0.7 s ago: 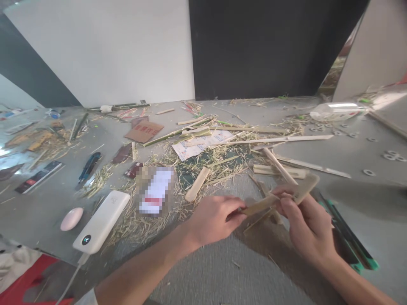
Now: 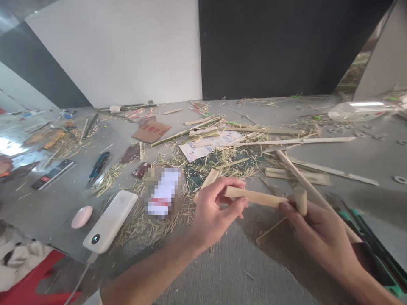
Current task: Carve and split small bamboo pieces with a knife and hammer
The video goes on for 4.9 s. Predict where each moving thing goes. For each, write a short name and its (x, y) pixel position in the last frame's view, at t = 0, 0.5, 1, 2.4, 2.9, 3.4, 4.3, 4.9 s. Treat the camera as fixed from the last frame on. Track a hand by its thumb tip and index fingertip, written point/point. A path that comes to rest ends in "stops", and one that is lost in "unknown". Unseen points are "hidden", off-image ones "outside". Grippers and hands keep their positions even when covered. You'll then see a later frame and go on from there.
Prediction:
flat tan bamboo slat: (256, 197) (251, 206) (239, 202) (231, 198) (235, 219) (264, 186) stops
short pale split bamboo piece: (207, 183) (207, 183) (207, 183) (207, 183) (207, 183) (212, 180) (219, 184) (239, 191)
wood-handled carving knife: (301, 201) (284, 206) (299, 196) (326, 188) (394, 225) (343, 217) (255, 207) (269, 189)
left hand: (249, 201)/(247, 190) (261, 217)/(258, 200) (244, 197)/(244, 193) (223, 176)/(226, 176) (252, 206)/(248, 206) (215, 178)/(210, 176) (216, 185)/(229, 179) (236, 195)/(242, 192)
right hand: (278, 207)/(291, 224) (268, 211)/(279, 229) (278, 202)/(278, 213) (305, 193)/(292, 199) (326, 192)/(315, 196) (302, 197)/(297, 201) (262, 225)/(254, 225) (271, 218)/(261, 208)

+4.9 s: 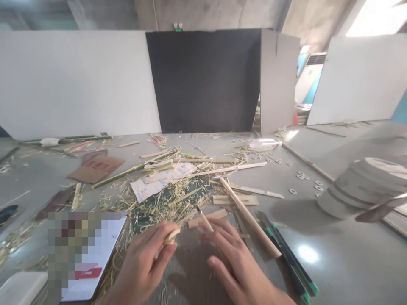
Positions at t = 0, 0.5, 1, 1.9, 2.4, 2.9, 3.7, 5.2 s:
short pale split bamboo piece: (172, 236) (175, 230) (179, 232) (180, 239) (182, 242) (182, 244) (182, 251) (182, 259)
wood-handled carving knife: (207, 222) (209, 223) (211, 231) (209, 247) (207, 250) (207, 250) (206, 253) (206, 257)
left hand: (173, 240)/(181, 234) (179, 235)/(182, 238) (179, 235)/(185, 237) (183, 240)/(181, 245) (184, 241)/(184, 247) (183, 242)/(184, 248) (179, 247)/(171, 260) (169, 252)/(167, 267)
right hand: (208, 257)/(201, 246) (215, 243)/(214, 259) (214, 242)/(207, 237) (214, 252)/(223, 271) (213, 256)/(221, 272) (213, 256)/(217, 269) (210, 252)/(218, 264) (210, 256)/(220, 269)

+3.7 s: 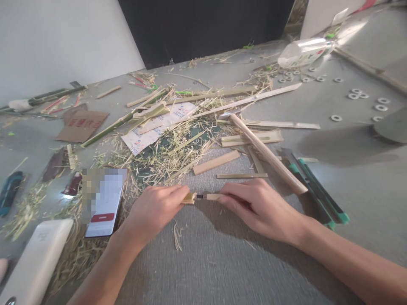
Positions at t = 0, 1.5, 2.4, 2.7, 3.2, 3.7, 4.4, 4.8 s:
short pale split bamboo piece: (188, 198) (190, 204) (190, 203) (190, 205) (167, 228) (168, 223) (175, 230) (174, 229)
wood-handled carving knife: (216, 197) (216, 201) (215, 200) (213, 203) (201, 208) (200, 201) (207, 209) (206, 211)
wood-handled hammer: (265, 152) (265, 152) (265, 152) (265, 152) (262, 144) (329, 254) (325, 278) (345, 286)
left hand: (185, 194)/(178, 206) (175, 199)/(175, 211) (179, 199)/(178, 210) (175, 204)/(179, 211) (166, 233)/(166, 232) (165, 230)/(161, 228) (170, 235)/(164, 241) (169, 235)/(162, 242)
right hand: (220, 197)/(230, 206) (221, 201)/(233, 210) (218, 199)/(233, 209) (218, 204)/(234, 211) (268, 156)/(268, 151) (354, 290)/(297, 244) outside/(288, 255) outside/(302, 255)

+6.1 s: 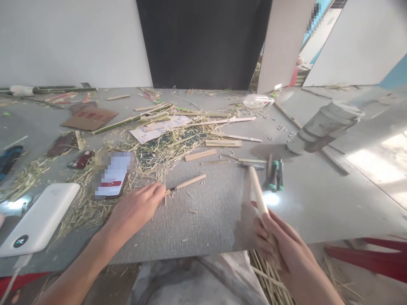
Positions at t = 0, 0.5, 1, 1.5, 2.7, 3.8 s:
short pale split bamboo piece: (167, 193) (166, 193) (164, 193) (162, 194) hidden (196, 185)
wood-handled carving knife: (189, 182) (188, 182) (186, 183) (184, 183) (181, 184) (176, 137)
wood-handled hammer: (263, 210) (243, 217) (265, 211) (240, 215) (233, 224) (217, 149)
left hand: (162, 196)/(159, 199) (161, 196)/(158, 200) (156, 196)/(156, 201) (156, 197)/(156, 202) (160, 196)/(155, 201) (199, 160)/(199, 160)
right hand: (257, 215)/(249, 213) (249, 227)/(244, 226) (261, 224)/(252, 219) (246, 227)/(238, 224) (240, 242)/(229, 238) (197, 188)/(207, 172)

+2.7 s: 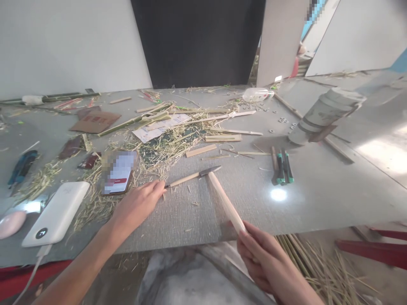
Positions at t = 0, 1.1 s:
wood-handled carving knife: (183, 180) (172, 131)
wood-handled hammer: (233, 214) (213, 143)
left hand: (163, 191)/(159, 196) (193, 150)/(195, 151)
right hand: (239, 229)/(230, 228) (195, 179)/(205, 165)

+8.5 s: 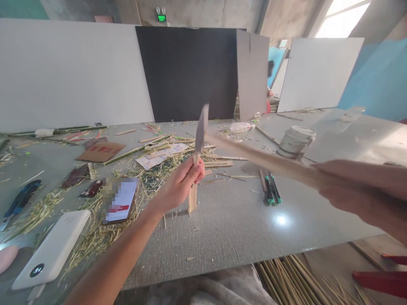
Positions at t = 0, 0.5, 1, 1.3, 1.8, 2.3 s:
short pale split bamboo piece: (192, 198) (192, 201) (200, 196) (199, 197) (192, 199) (188, 197)
wood-handled carving knife: (196, 161) (194, 162) (176, 160) (159, 154) (152, 153) (166, 154)
wood-handled hammer: hidden hidden hidden (215, 156) (202, 161) (195, 166)
left hand: (201, 165)/(200, 179) (200, 166)/(201, 181) (184, 161)/(185, 173) (166, 149)/(171, 165) (158, 149)/(164, 166) (172, 152)/(174, 169)

